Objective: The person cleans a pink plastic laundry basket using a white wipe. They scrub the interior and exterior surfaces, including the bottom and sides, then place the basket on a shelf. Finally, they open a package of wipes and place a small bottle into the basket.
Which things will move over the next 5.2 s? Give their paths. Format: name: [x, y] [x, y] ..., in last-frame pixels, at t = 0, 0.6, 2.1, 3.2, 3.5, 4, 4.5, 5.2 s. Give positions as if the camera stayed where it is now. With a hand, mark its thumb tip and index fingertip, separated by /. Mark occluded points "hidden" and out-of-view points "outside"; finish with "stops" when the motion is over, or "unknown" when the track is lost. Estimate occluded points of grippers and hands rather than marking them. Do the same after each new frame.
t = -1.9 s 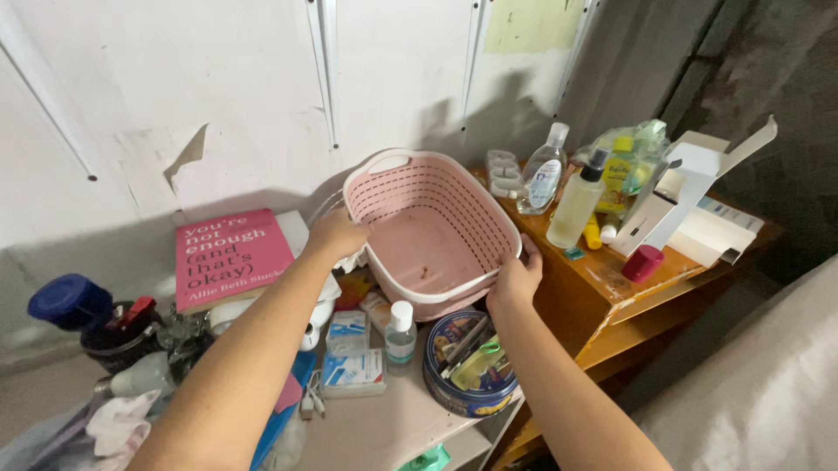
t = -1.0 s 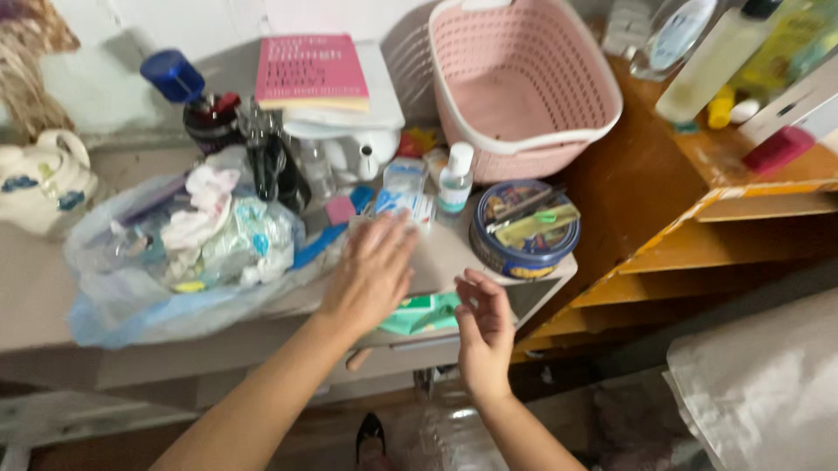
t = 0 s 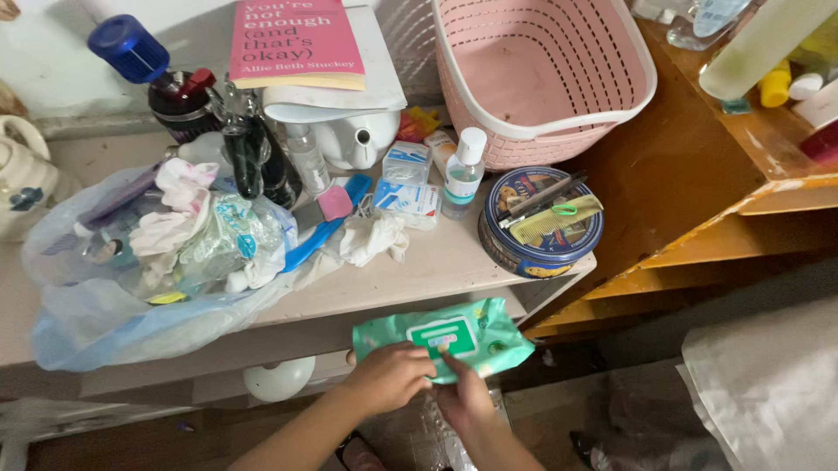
green pack of wipes: [443, 340] [470, 359] [505, 365] [500, 370] [497, 363] [509, 382] [518, 366] [524, 372]
fresh white wipe: hidden hidden hidden hidden hidden [511, 377] [528, 373] [553, 367]
left hand: [424, 383]/[431, 375] [465, 365]/[458, 349] [500, 363]/[495, 360] [497, 364]/[497, 366] [499, 359]/[500, 359] [511, 352]/[507, 347] [519, 362]/[515, 358] [555, 360]/[555, 361]
right hand: [448, 353]/[441, 344] [466, 377]/[469, 360] [510, 390]/[502, 364] [514, 393]/[506, 368] [521, 379]/[506, 361] [534, 384]/[514, 363] [519, 390]/[521, 357] [534, 385]/[528, 356]

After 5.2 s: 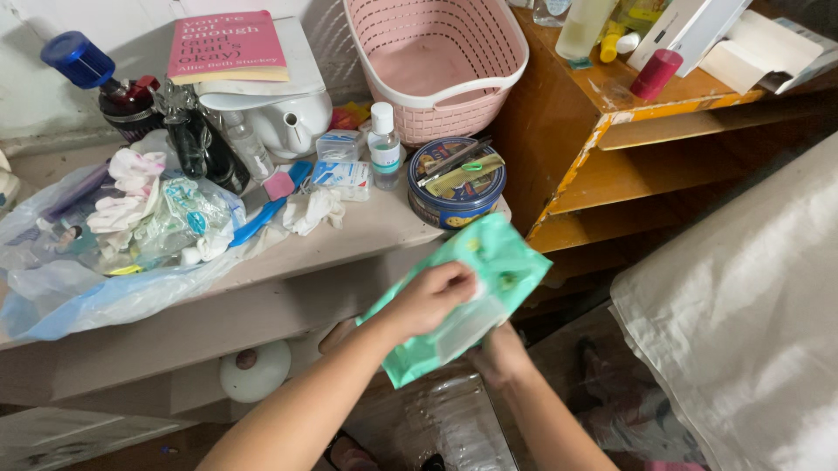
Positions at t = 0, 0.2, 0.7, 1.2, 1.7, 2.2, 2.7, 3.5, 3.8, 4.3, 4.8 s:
pink plastic basket: [435, 58] [435, 58] [435, 58] [435, 58] [435, 58] [435, 58] [435, 58] [435, 58] [435, 58] [426, 54] [421, 34]
green pack of wipes: [453, 298] [457, 321] [473, 303] [416, 324] [369, 258] stops
fresh white wipe: [474, 288] [480, 236] [357, 349] [369, 343] [363, 298] [409, 224] [378, 171] [340, 187] [339, 195] [336, 183] [323, 175]
small clear bottle with white cap and teal label: [384, 147] [384, 147] [384, 147] [384, 147] [384, 147] [384, 147] [384, 147] [381, 163] [381, 170] [380, 173] [379, 159]
left hand: [473, 281]/[476, 284] [444, 226]/[449, 228] [420, 347]/[463, 308] [390, 311]/[380, 290] [363, 294]/[358, 272] [412, 255]/[387, 220] [356, 156]/[353, 138] [385, 144]/[365, 129] [387, 150]/[368, 139] [388, 149]/[379, 118] [371, 145]/[375, 123]
right hand: [473, 319]/[469, 298] [481, 333]/[476, 317] [481, 317]/[481, 305] [431, 324]/[429, 318] [393, 286]/[388, 288] [441, 229]/[444, 209] [443, 181]/[448, 152] [446, 146]/[470, 142] [447, 144]/[472, 132] [481, 101]/[457, 80] [479, 96]/[452, 56]

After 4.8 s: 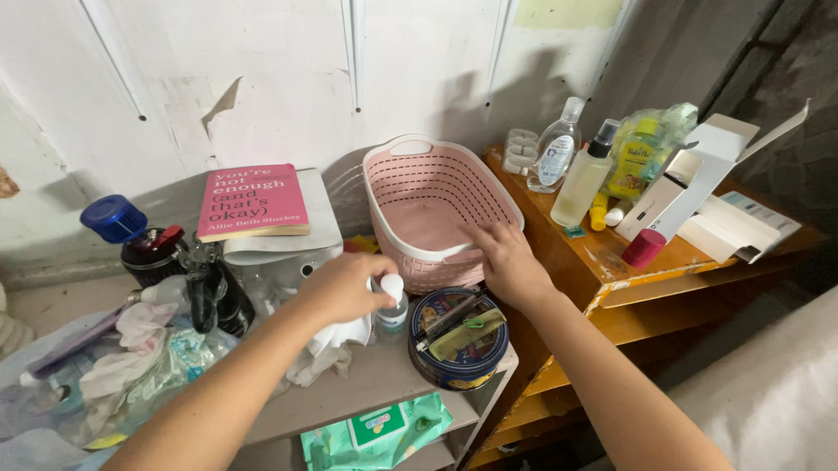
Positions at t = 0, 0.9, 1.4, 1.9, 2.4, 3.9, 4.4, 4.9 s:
pink plastic basket: [440, 212] [405, 191] [405, 191] [405, 191] [405, 191] [429, 183] [426, 192] [426, 192]
fresh white wipe: [340, 334] [408, 274] [446, 216] [435, 245] hidden hidden [448, 154] [495, 162]
small clear bottle with white cap and teal label: [392, 306] [402, 299] [473, 209] [457, 224] [442, 196] [435, 181] stops
left hand: [389, 304]/[392, 281] [417, 203]/[415, 188] [471, 252]/[465, 212] [403, 214]/[422, 223] [463, 217]/[466, 188] [446, 177]/[442, 164] [454, 161]/[448, 138] [522, 141]/[515, 117]
right hand: [490, 259]/[466, 226] [426, 261]/[393, 271] [497, 229]/[461, 225] [484, 224]/[439, 225] [465, 224]/[435, 214] [467, 213]/[469, 212] [534, 190]/[570, 159] [561, 182]/[613, 153]

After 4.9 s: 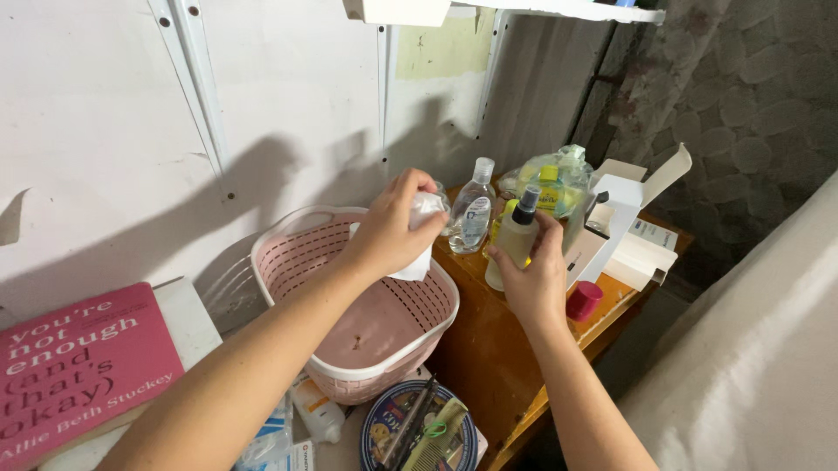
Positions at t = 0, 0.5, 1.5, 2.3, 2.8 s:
fresh white wipe: [416, 242] [472, 272] [444, 302] [472, 276] [429, 256]
frosted spray bottle with black nozzle: [512, 245] [495, 256] [445, 280] [455, 256] [449, 275]
left hand: [442, 215]/[428, 188] [501, 227]/[487, 180] [484, 250]/[458, 190] [489, 317]/[489, 270] [425, 268]/[432, 253]
right hand: [490, 249]/[537, 212] [483, 267]/[507, 222] [423, 345]/[425, 305] [427, 315]/[444, 266] [425, 318]/[451, 272]

